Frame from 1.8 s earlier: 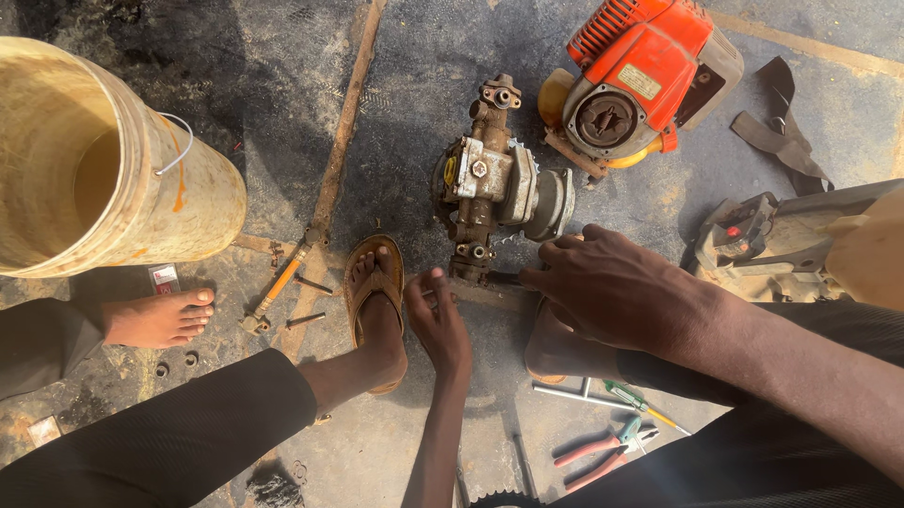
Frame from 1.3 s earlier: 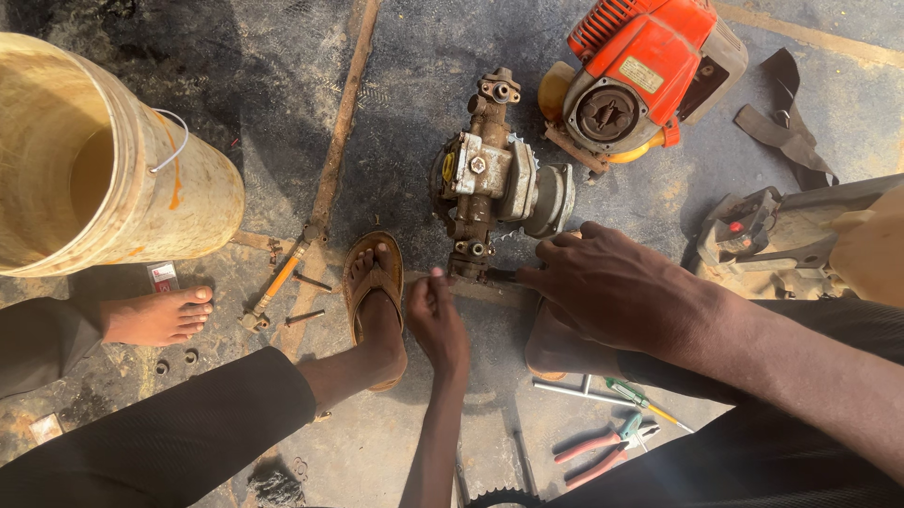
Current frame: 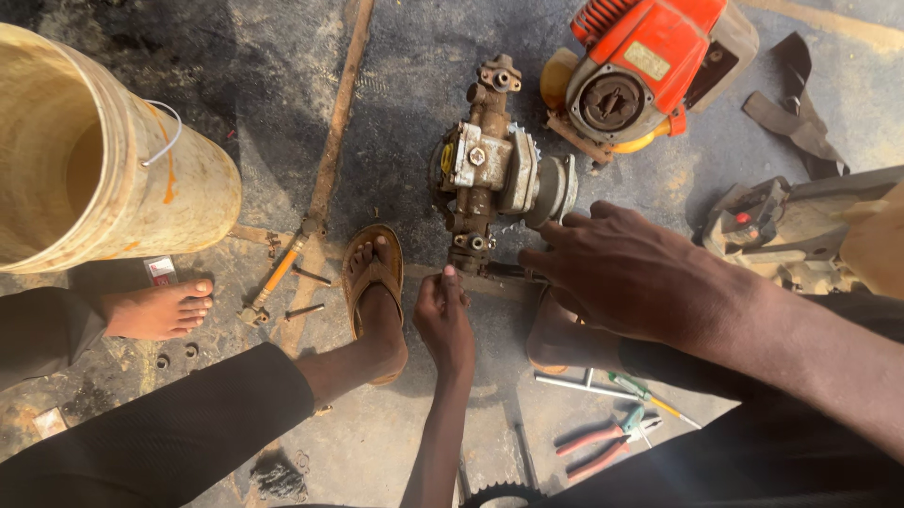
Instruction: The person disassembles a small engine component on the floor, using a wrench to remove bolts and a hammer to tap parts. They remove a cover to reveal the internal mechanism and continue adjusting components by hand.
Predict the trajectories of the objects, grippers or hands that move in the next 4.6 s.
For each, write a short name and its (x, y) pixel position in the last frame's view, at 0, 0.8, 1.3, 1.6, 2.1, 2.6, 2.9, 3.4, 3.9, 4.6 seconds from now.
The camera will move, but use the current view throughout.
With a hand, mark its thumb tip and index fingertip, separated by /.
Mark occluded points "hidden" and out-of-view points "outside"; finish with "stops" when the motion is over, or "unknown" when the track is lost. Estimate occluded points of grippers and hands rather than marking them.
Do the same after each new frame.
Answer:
long rusty bolt: (452, 275) hidden hidden hidden hidden (467, 273) (468, 277) (470, 277) (476, 286) hidden
left hand: (449, 267)/(462, 285) (411, 289)/(411, 291) (468, 282)/(473, 285) (452, 278)/(460, 286) (456, 279)/(459, 279) (457, 287)/(467, 282) (459, 288)/(470, 280) (469, 279)/(476, 280) (478, 295)/(469, 275) (265, 312)/(244, 279)
right hand: (561, 298)/(527, 256) (534, 294)/(493, 231) (539, 295)/(486, 246) (540, 279)/(513, 245) (541, 288)/(501, 243) (537, 277)/(509, 243) (539, 279)/(506, 243) (539, 276)/(519, 255) (543, 272)/(510, 244) (574, 281)/(536, 238)

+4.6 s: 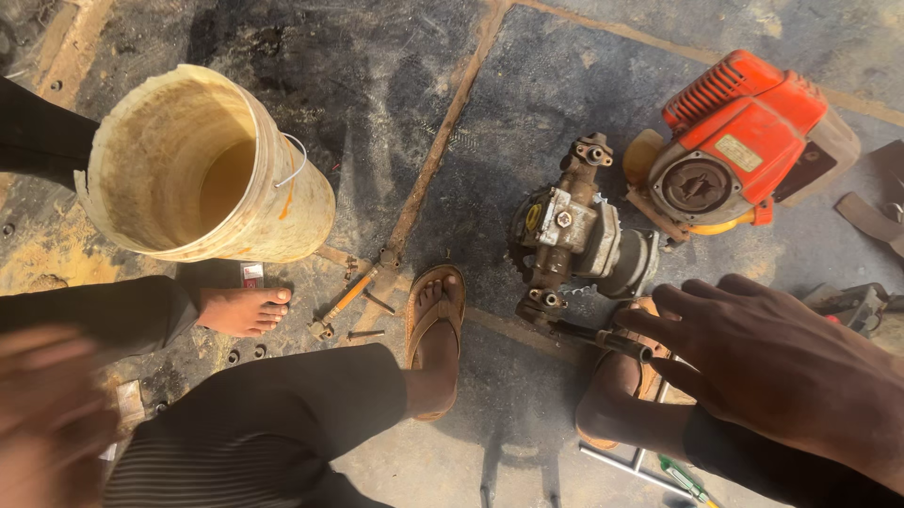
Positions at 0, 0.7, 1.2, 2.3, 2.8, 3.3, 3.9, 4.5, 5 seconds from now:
metal pump gearbox body: (579, 237) (579, 237) (579, 237) (574, 245) (604, 190) (620, 224) (592, 229) (581, 234) (579, 234)
U-shaped pipe manifold with black hose: (565, 327) (565, 327) (565, 327) (532, 335) (464, 210) (429, 204) (421, 181) stops
brass pump cylinder head: (544, 294) (544, 294) (544, 294) (544, 294) (559, 257) (568, 268) (546, 270) (521, 261) (519, 252)
brass pump cylinder head: (588, 158) (588, 158) (588, 158) (588, 158) (619, 100) (637, 158) (622, 165) (623, 182) (630, 191)
left hand: (337, 331)/(323, 297) (384, 291)/(375, 262) (454, 310)/(446, 249) (527, 329)/(514, 276) (463, 249)/(457, 238) (424, 243)/(415, 224) (370, 215)/(393, 183) (524, 306)/(507, 293) (539, 257)/(528, 255)
right hand: (656, 363)/(619, 314) (669, 339)/(630, 291) (606, 318)/(615, 214) (603, 299)/(606, 259) (626, 227)/(622, 184) (628, 286)/(645, 262) (602, 286)/(627, 276) (576, 291)/(610, 282) (572, 291)/(591, 276)

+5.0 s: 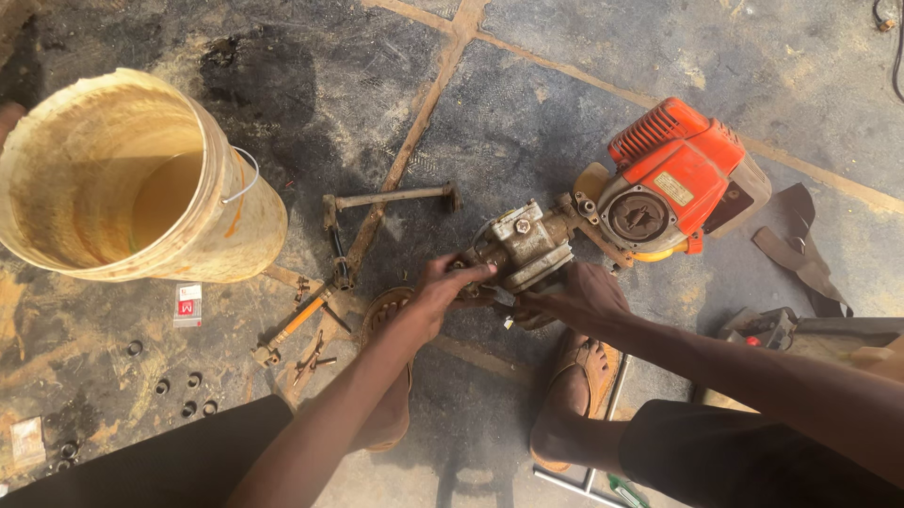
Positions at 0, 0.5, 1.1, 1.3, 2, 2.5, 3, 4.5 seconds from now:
metal pump gearbox body: (530, 250) (530, 250) (523, 250) (522, 250) (525, 249) (509, 255) stops
brass pump cylinder head: (473, 265) (469, 266) (463, 272) (461, 274) (432, 277) (506, 417) (546, 421) (420, 330)
left hand: (492, 271)/(482, 269) (491, 270)/(485, 272) (487, 278)/(480, 283) (486, 278)/(479, 285) (430, 247)/(447, 245) (486, 370)/(523, 401) (527, 375)/(563, 384) (463, 334)/(436, 320)
right hand: (522, 303)/(541, 291) (522, 299)/(532, 309) (522, 299)/(540, 299) (521, 300)/(541, 299) (522, 299)/(540, 285) (542, 311)/(533, 272) (566, 468)/(541, 374) (590, 414)/(558, 305)

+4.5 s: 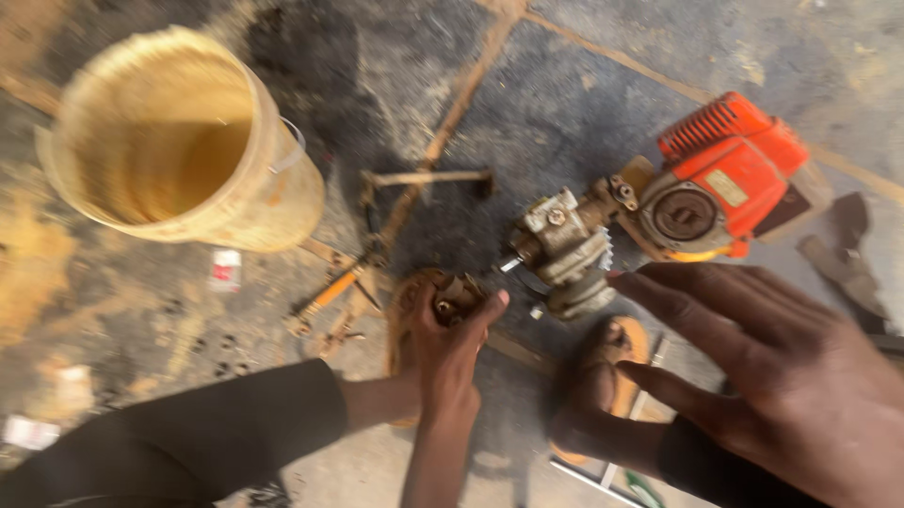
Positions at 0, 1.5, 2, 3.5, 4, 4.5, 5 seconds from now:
brass pump cylinder head: (456, 299) (583, 248) (648, 255) (660, 278) (776, 287) (669, 323) (668, 314)
left hand: (500, 305)/(473, 291) (548, 259)/(550, 215) (564, 252)/(583, 215) (595, 260)/(616, 272) (536, 240)/(541, 226) (514, 244)/(498, 226) (564, 248)/(505, 207)
right hand: (643, 384)/(622, 273) (601, 237)/(565, 250) (640, 219)/(622, 211) (652, 251)/(626, 242) (787, 287)/(789, 291) (658, 325)/(664, 324) (657, 310)/(670, 293)

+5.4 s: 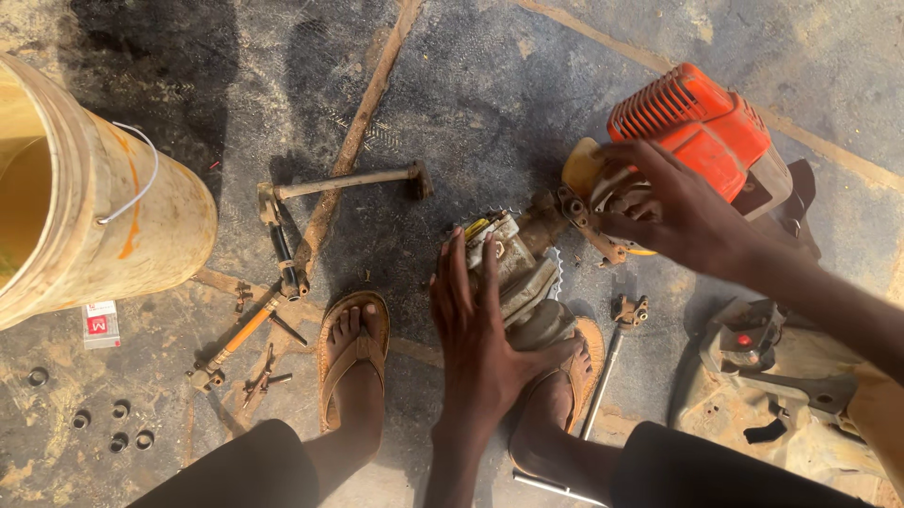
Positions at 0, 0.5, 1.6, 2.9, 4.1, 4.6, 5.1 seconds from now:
metal pump gearbox body: (514, 275) (519, 262) (521, 260) (494, 285) (494, 285) (494, 285) (506, 280)
brass pump cylinder head: (561, 213) (550, 214) (616, 181) (388, 306) (398, 321) (425, 321) (442, 315)
left hand: (579, 351)/(485, 238) (579, 339)/(498, 228) (580, 338)/(497, 226) (391, 304)/(389, 301) (415, 313)/(399, 300) (438, 308)/(433, 307) (446, 315)/(444, 307)
right hand: (599, 228)/(596, 161) (533, 229)/(524, 227) (638, 200)/(618, 183) (418, 312)/(373, 281) (417, 256)/(400, 240) (455, 212)/(458, 204) (481, 232)/(477, 229)

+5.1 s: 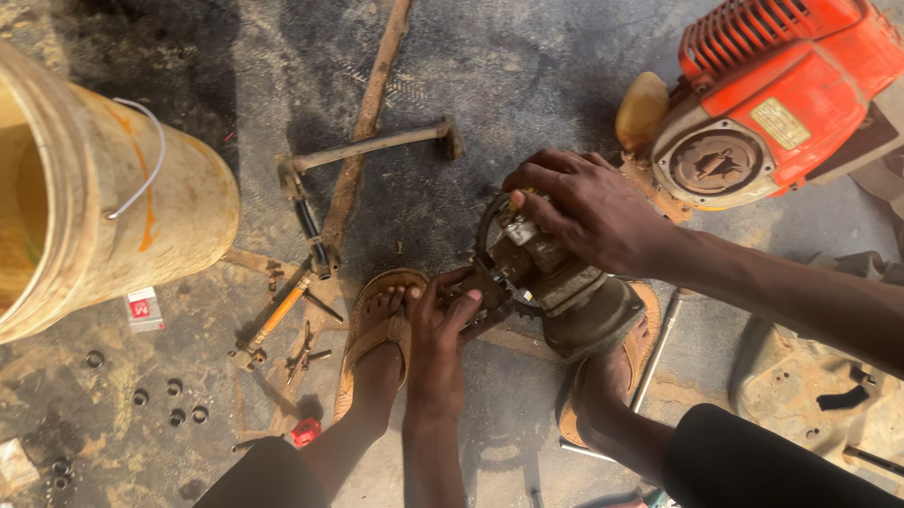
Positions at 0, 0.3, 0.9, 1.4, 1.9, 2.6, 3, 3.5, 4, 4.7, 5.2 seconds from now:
brass pump cylinder head: (680, 272) (680, 272) (680, 272) (680, 272) (680, 272) (680, 272) (680, 272) (680, 272) (680, 272) (669, 286) (677, 188)
left hand: (477, 295)/(475, 282) (476, 289)/(476, 276) (484, 288)/(480, 279) (485, 285)/(477, 266) (487, 282)/(485, 271) (486, 264)/(488, 260) (480, 259)/(481, 255) (483, 255)/(485, 253) (482, 257)/(480, 254) (473, 258)/(478, 266) (464, 263)/(476, 293)
right hand: (521, 200)/(513, 190) (515, 203)/(516, 196) (511, 203)/(511, 194) (511, 202)/(511, 196) (518, 199)/(524, 201) (509, 207)/(516, 203) (508, 211)/(515, 206) (503, 200)/(511, 202) (790, 220)/(778, 214) (654, 289)/(663, 273) (682, 183)/(671, 174)

